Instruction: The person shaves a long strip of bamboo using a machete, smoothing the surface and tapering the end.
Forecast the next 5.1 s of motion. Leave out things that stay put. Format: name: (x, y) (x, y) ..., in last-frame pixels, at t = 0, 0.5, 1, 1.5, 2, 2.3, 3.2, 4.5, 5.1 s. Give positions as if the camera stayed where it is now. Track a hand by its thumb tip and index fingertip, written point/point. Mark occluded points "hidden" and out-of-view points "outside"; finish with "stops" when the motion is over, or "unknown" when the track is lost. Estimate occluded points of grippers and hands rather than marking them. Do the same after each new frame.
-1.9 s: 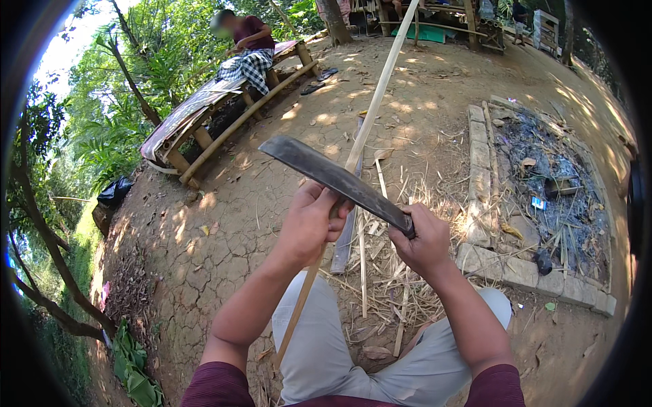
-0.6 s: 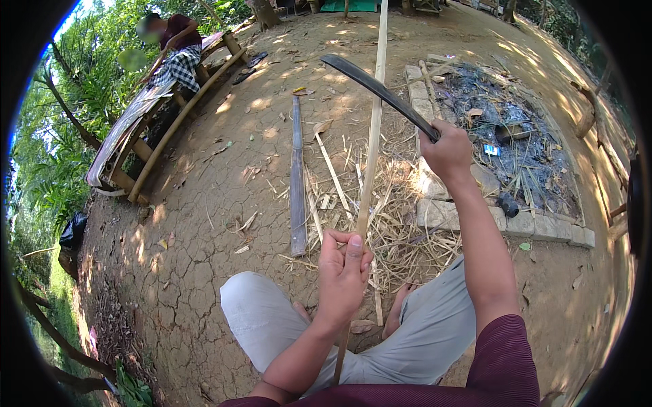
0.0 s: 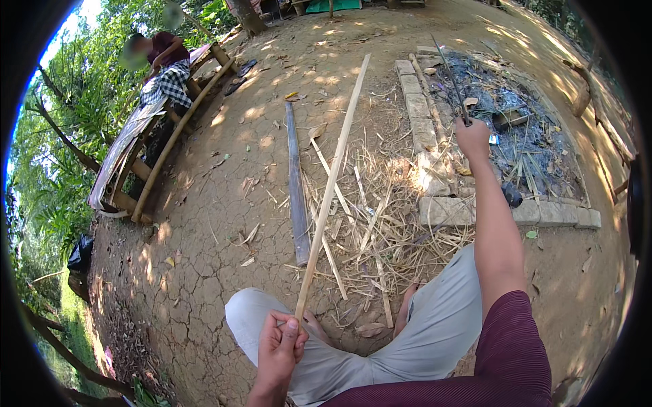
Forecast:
machete with red-brown handle: (456, 94) (296, 240) (309, 178) (354, 136) (345, 155) (400, 103) (304, 247) (359, 147) (395, 140)
long pale bamboo strip: (315, 249) (302, 217) (309, 224) (317, 237) (322, 254) (310, 266) (305, 235) (324, 291) (274, 287)
left hand: (292, 319)/(291, 323) (300, 242)/(308, 253) (301, 254)/(314, 271) (304, 288)/(312, 306) (304, 319)/(311, 337) (299, 334)/(307, 350) (299, 297)/(310, 316) (298, 358)/(306, 373) (277, 352)/(287, 364)
right hand: (457, 117)/(462, 126) (338, 225)/(343, 220) (356, 189)/(365, 188) (383, 156)/(391, 156) (378, 158)/(385, 155) (411, 133)/(417, 141) (346, 235)/(352, 230) (387, 162)/(396, 163) (398, 161)/(406, 172)

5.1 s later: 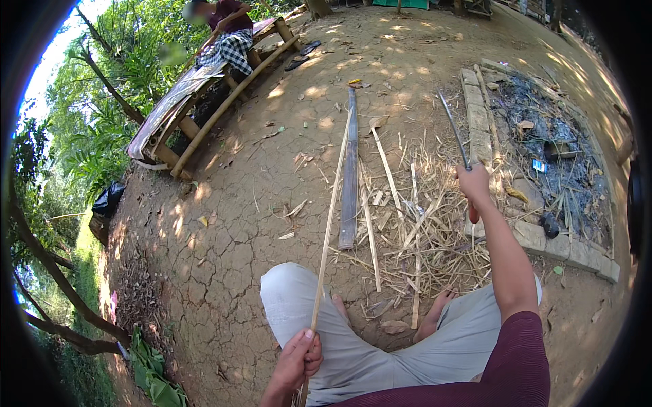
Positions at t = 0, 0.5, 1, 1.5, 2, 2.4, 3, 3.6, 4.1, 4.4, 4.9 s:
machete with red-brown handle: (459, 146) (345, 237) (363, 198) (372, 184) (377, 184) (447, 117) (427, 125) (400, 175) (410, 156) (373, 202) (442, 138)
long pale bamboo strip: (323, 265) (363, 213) (365, 220) (349, 222) (360, 236) (376, 269) (379, 250) (361, 254) (353, 253) (346, 275) (315, 249)
left hand: (311, 331)/(318, 345) (356, 241)/(360, 262) (371, 253)/(366, 264) (343, 287)/(341, 298) (356, 292)/(352, 299) (348, 326)/(344, 332) (356, 317)/(354, 324) (345, 332)/(341, 340) (324, 358)/(321, 357) (320, 359)/(319, 361) (306, 321)/(320, 329)
right hand: (459, 167)/(464, 178) (389, 235)/(394, 228) (407, 203)/(417, 204) (413, 196)/(421, 196) (413, 201)/(421, 206) (446, 161)/(451, 166) (444, 164)/(446, 170) (437, 175)/(444, 175) (443, 175)/(447, 176) (416, 193)/(420, 196) (438, 167)/(441, 182)

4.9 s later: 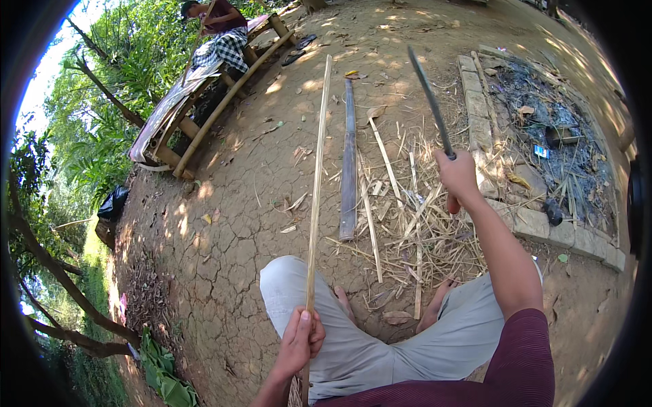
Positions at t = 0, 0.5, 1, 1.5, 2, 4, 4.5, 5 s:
machete with red-brown handle: (440, 124) (354, 229) (385, 163) (377, 167) (393, 153) (390, 146) (341, 241) (404, 135)
long pale bamboo strip: (313, 239) (371, 199) (366, 218) (360, 225) (358, 222) (292, 220) (363, 211) (376, 216)
left hand: (304, 311)/(319, 319) (363, 243)/(370, 258) (348, 271)/(352, 287) (337, 303)/(340, 319) (323, 331)/(328, 343) (290, 234)/(297, 248) (357, 240)/(363, 250) (366, 238)/(377, 255)
right hand: (437, 154)/(441, 169) (400, 216)/(405, 210) (423, 169)/(430, 170) (418, 182)/(425, 184) (422, 176)/(429, 181) (398, 187)/(405, 172) (389, 231)/(398, 223) (440, 160)/(450, 160)

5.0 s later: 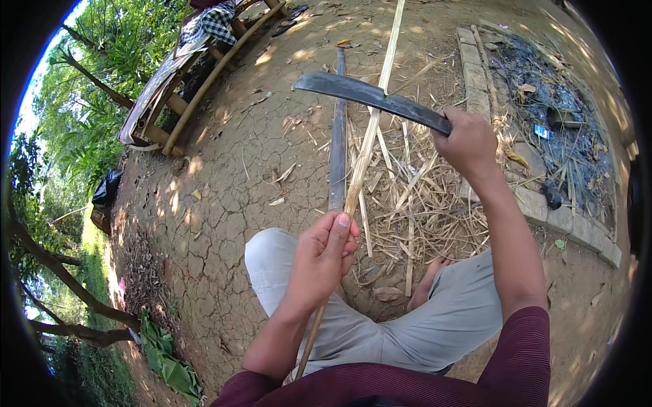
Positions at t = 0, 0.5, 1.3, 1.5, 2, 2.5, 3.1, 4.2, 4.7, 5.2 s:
machete with red-brown handle: (389, 103) (370, 117) (487, 73) (419, 97) (336, 213) (336, 224) (431, 104) (341, 184) (363, 169) (350, 169)
long pale bamboo strip: (354, 191) (353, 192) (317, 226) (308, 207) (343, 177) (341, 194) (350, 246) (357, 160) (366, 146) (366, 145)
left hand: (343, 215)/(357, 234) (332, 240)/(342, 258) (286, 326)/(293, 341) (291, 279)/(304, 293) (329, 234)/(338, 250) (321, 263)/(331, 284) (299, 337)/(305, 351) (360, 186)/(364, 204) (366, 182)/(375, 188) (366, 183)/(375, 186)
right hand: (429, 131)/(440, 131) (413, 144)/(421, 146) (476, 103)/(479, 116) (425, 133)/(428, 146) (386, 186)/(390, 180) (387, 181)/(392, 179) (442, 138)/(449, 146) (385, 181)/(393, 182) (400, 138)/(411, 149) (386, 162)/(393, 159)

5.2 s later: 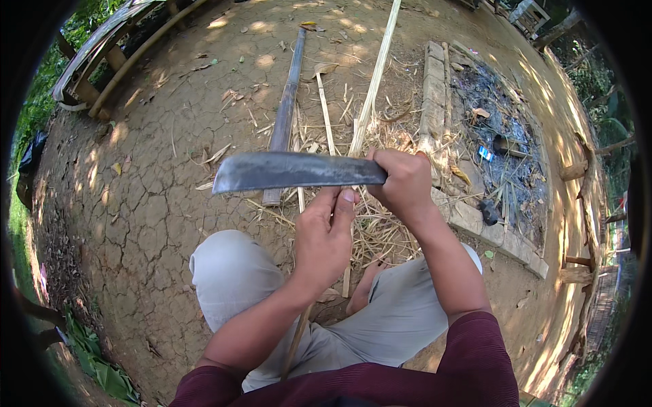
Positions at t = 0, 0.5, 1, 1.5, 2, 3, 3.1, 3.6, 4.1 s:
machete with red-brown handle: (321, 170) (328, 164) (410, 84) (455, 82) (341, 200) (442, 86) (433, 73) (411, 97) (384, 127)
long pale bamboo strip: (354, 151) (367, 147) (383, 190) (378, 170) (375, 173) (399, 207) (394, 199) (413, 204) (386, 178)
left hand: (350, 195)/(354, 198) (355, 207)/(362, 214) (377, 239)/(381, 247) (365, 208)/(376, 211) (362, 222)/(370, 231) (383, 234)/(388, 246) (380, 232)/(385, 243) (391, 256)/(393, 264) (376, 207)/(388, 209)
right hand: (364, 171)/(374, 169) (381, 153)/(388, 157) (433, 113)/(438, 123) (450, 123)/(453, 135) (396, 176)/(403, 185) (454, 113)/(457, 118) (441, 109)/(445, 114) (487, 100)/(491, 110) (419, 153)/(421, 155)

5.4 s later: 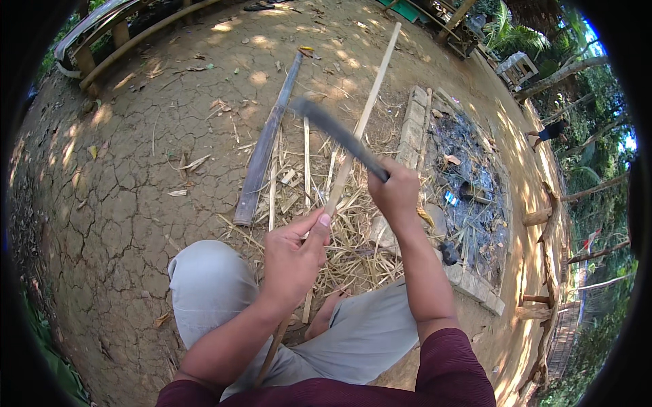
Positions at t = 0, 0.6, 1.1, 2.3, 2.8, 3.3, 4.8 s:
machete with red-brown handle: (354, 146) (421, 133) (409, 131) (334, 167) (292, 216) (307, 200) (267, 246)
long pale bamboo strip: (332, 203) (346, 217) (278, 175) (282, 85) (197, 100) (252, 173) (283, 318)
left hand: (326, 222)/(332, 214) (333, 238)/(341, 233) (277, 130)/(272, 121) (281, 66)/(288, 71) (147, 37)/(180, 29) (226, 36)/(243, 23) unknown
right hand: (375, 162)/(379, 170) (409, 146)/(409, 157) (388, 136)/(390, 151) (313, 190)/(320, 191) (295, 237)/(307, 236) (309, 224)/(305, 219) (282, 290)/(284, 283)

